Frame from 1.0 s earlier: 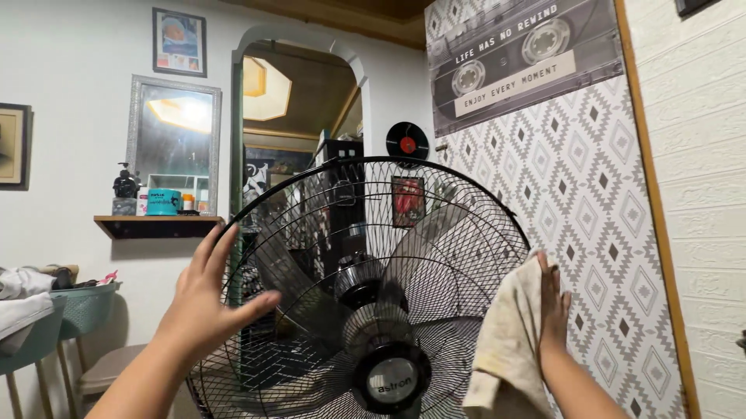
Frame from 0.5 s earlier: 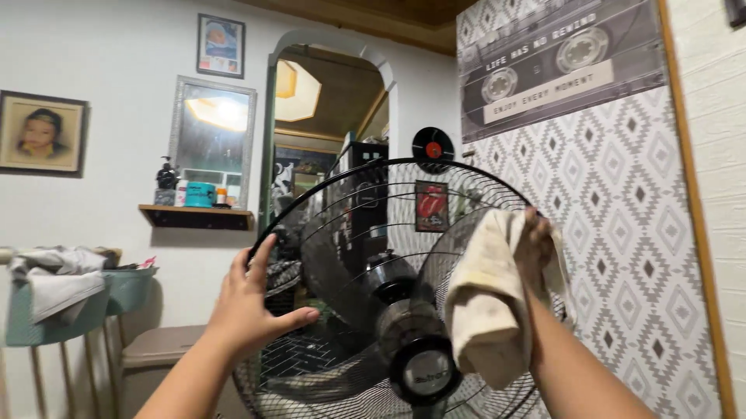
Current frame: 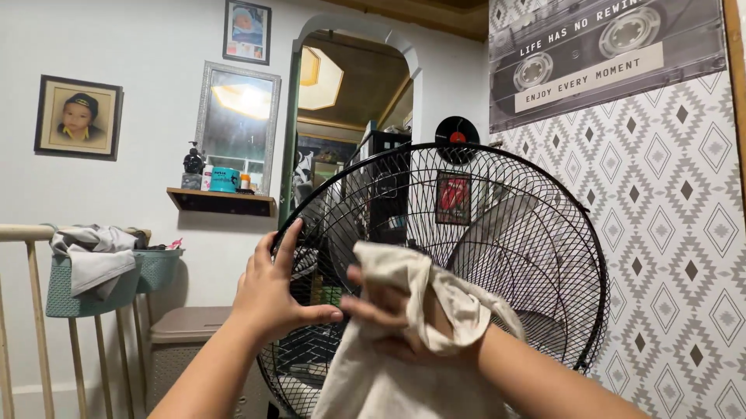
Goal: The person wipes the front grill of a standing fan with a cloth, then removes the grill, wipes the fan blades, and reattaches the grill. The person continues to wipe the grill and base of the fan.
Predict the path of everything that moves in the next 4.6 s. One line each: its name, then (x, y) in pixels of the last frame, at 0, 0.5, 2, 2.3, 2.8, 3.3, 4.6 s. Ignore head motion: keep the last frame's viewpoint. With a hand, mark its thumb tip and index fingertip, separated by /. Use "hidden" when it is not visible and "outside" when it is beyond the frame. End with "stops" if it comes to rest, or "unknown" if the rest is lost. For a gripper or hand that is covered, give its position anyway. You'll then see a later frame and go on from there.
off-white cleaning cloth: (402, 338) (494, 312) (551, 301) (471, 292) (481, 342) (513, 238) (411, 284)
left hand: (337, 320)/(295, 216) (337, 318)/(296, 218) (337, 314)/(285, 219) (335, 314)/(280, 220) (334, 319)/(284, 223) (334, 313)/(284, 223) (331, 316)/(278, 226)
right hand: (383, 323)/(345, 289) (520, 253)/(529, 214) (512, 220)/(534, 179) (475, 228)/(496, 186) (491, 271)/(495, 261) (562, 172)/(587, 164) (397, 289)/(384, 257)

